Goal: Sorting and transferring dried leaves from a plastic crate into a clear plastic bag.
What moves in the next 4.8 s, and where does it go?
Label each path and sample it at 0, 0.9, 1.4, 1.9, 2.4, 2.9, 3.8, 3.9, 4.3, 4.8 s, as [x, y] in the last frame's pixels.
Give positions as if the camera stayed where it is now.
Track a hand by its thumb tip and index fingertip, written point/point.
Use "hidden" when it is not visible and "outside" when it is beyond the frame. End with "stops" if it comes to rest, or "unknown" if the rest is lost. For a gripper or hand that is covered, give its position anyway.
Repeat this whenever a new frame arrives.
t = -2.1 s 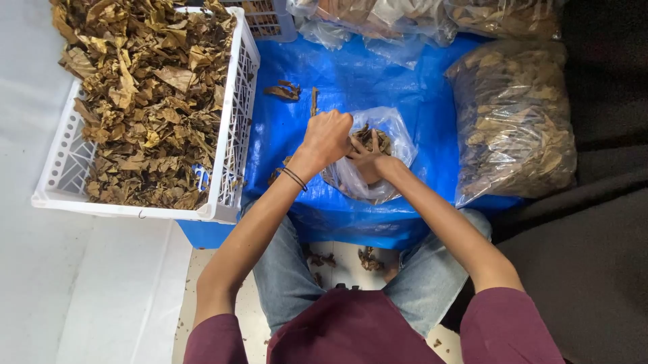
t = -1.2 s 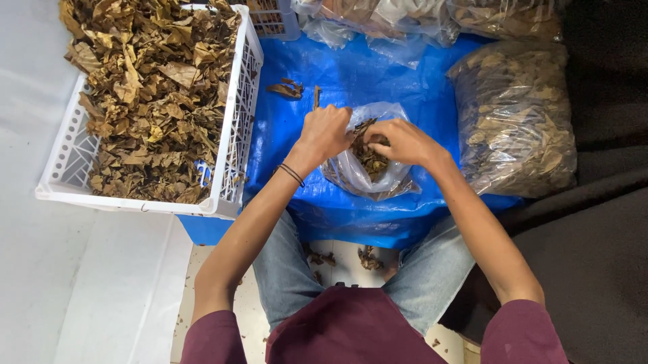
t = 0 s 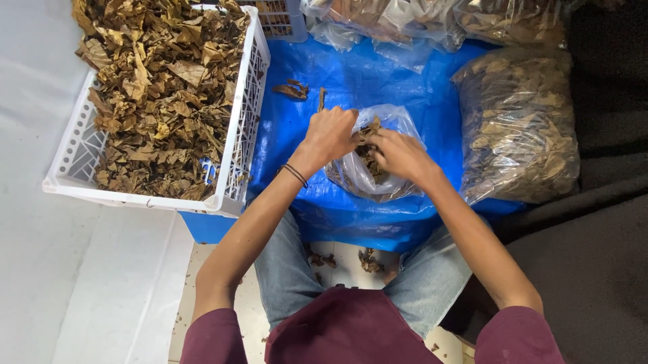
left hand: [355, 135]/[349, 121] [387, 163]/[382, 148] [398, 170]/[390, 153] [392, 165]/[393, 148] [320, 114]/[326, 101] [150, 145]/[160, 131] [131, 174]/[127, 155] [126, 177]/[127, 161] [127, 178]/[133, 166] [124, 178]/[129, 171]
right hand: [375, 152]/[370, 144] [422, 148]/[424, 126] [417, 132]/[421, 115] [422, 134]/[428, 119] [342, 112]/[346, 107] [183, 147]/[178, 144] [178, 190]/[170, 190] [168, 194]/[155, 189] [167, 208]/[150, 198] [144, 190]/[138, 191]

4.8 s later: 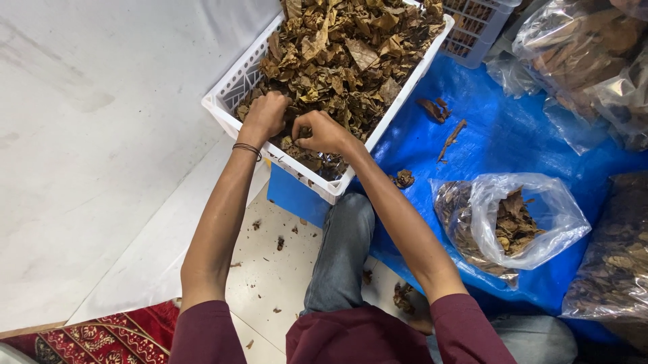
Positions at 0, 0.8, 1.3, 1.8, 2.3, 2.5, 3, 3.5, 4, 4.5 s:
small open clear plastic bag: [509, 224] [509, 224] [509, 224] [509, 224] [509, 224] [509, 224] [518, 227] [493, 213] [501, 216] [531, 224]
handful of dried brown leaves: hidden [295, 118] [422, 108] [585, 184] [591, 216] [589, 218] hidden hidden hidden hidden
left hand: [278, 116]/[283, 111] [284, 110]/[288, 98] [397, 94]/[402, 76] [563, 179]/[568, 170] [570, 215]/[588, 189] [572, 215]/[590, 194] [546, 219]/[559, 207] [514, 243]/[521, 227] [512, 251]/[514, 237] [568, 217]/[581, 178]
right hand: [299, 140]/[294, 137] [303, 145]/[297, 128] [439, 127]/[438, 103] [595, 203]/[599, 179] [601, 231]/[611, 198] [602, 232]/[610, 202] [602, 229]/[604, 213] [600, 241]/[610, 218] [608, 250]/[621, 229] [627, 245]/[643, 224]

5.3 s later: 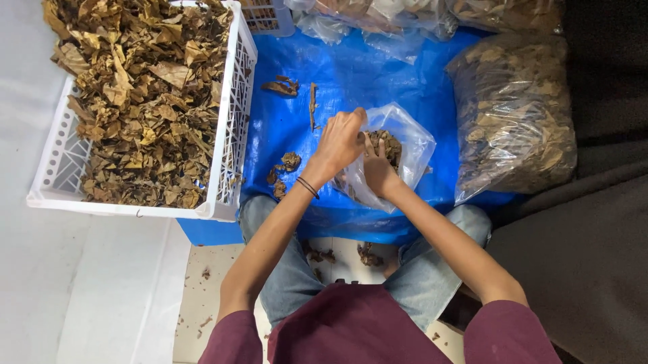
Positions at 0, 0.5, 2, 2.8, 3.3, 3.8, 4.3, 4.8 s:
left hand: [360, 135]/[362, 121] [356, 133]/[356, 113] [369, 194]/[376, 198] [353, 178]/[372, 163] [338, 155]/[347, 155] [362, 151]/[353, 139] [344, 143]/[349, 121] [345, 133]/[340, 107]
right hand: [370, 171]/[362, 155] [369, 167]/[371, 162] [385, 186]/[377, 160] [394, 162]/[379, 143] [429, 176]/[418, 170] [420, 166]/[417, 162] [439, 161]/[446, 126] [435, 152]/[443, 122]

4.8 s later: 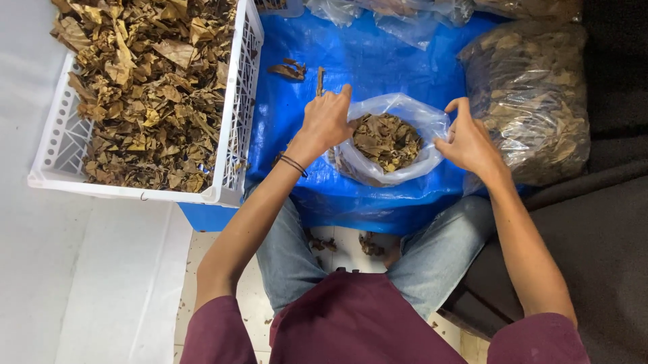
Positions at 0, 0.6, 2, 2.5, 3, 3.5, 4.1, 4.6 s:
small open clear plastic bag: [389, 141] [381, 151] stops
handful of dried brown leaves: hidden hidden [156, 124] [150, 126] [157, 82] [359, 117] [403, 153] [391, 152]
left hand: [349, 122]/[345, 95] [290, 111]/[276, 101] [143, 134]/[144, 125] [134, 135]/[132, 128] [147, 104]/[137, 98] [346, 126]/[343, 117] [388, 155]/[391, 140] [378, 147]/[384, 129]
right hand: [440, 142]/[449, 112] [375, 127]/[377, 109] [171, 121]/[160, 118] [168, 123]/[153, 115] [185, 81]/[164, 71] [387, 119]/[375, 103] [424, 150]/[411, 134] [413, 150]/[403, 137]

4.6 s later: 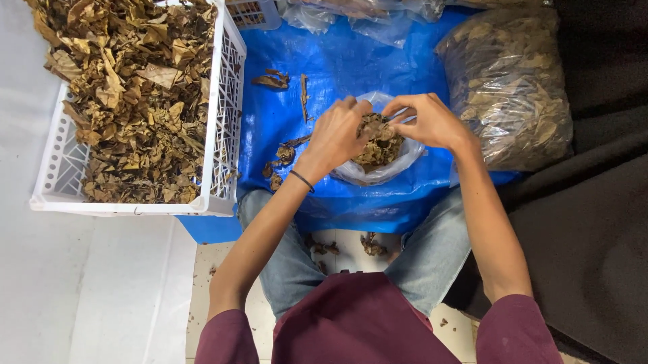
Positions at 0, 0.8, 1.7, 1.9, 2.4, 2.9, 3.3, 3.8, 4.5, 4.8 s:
left hand: [364, 129]/[369, 110] [340, 136]/[344, 109] [334, 141]/[337, 103] [336, 142]/[339, 104] [348, 132]/[331, 104] [305, 127]/[290, 116] [233, 127]/[221, 115] [164, 157]/[138, 139] [168, 173]/[170, 164] [175, 171]/[159, 150]
right hand: [397, 127]/[386, 115] [362, 167]/[350, 151] [384, 165]/[354, 144] [386, 160]/[356, 147] [369, 159]/[354, 134] [354, 136]/[350, 122] [281, 115]/[275, 109] [175, 134]/[163, 126] [204, 144]/[203, 145] [197, 161]/[189, 153]

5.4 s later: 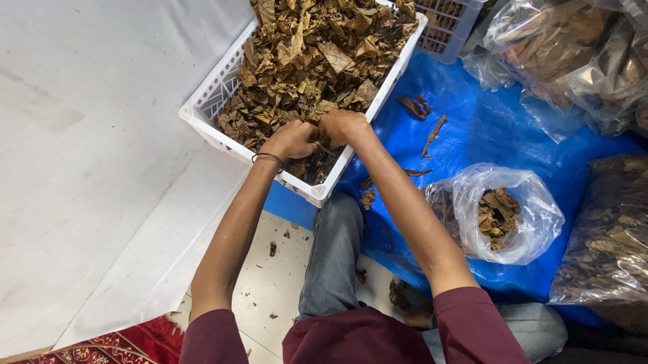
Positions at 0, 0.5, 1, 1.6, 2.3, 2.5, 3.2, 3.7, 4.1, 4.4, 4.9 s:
handful of dried brown leaves: hidden hidden hidden hidden [313, 141] [313, 136] [414, 120] [566, 211] [563, 230] [560, 235] [545, 241]
left hand: [315, 148]/[314, 143] [316, 144]/[313, 142] [294, 155]/[313, 118] [295, 152]/[300, 140] [295, 163]/[297, 151] [296, 156]/[301, 141] [380, 150]/[400, 125] [544, 219]/[569, 199] [543, 227]/[571, 209] [553, 230]/[580, 216] [534, 231]/[559, 216]
right hand: [334, 151]/[325, 139] [329, 159]/[325, 140] [333, 148]/[325, 137] [335, 139]/[321, 113] [336, 151]/[326, 139] [333, 148]/[322, 137] [445, 143]/[427, 117] [577, 231]/[573, 198] [586, 240]/[584, 221] [586, 240]/[582, 216] [573, 271]/[565, 256]

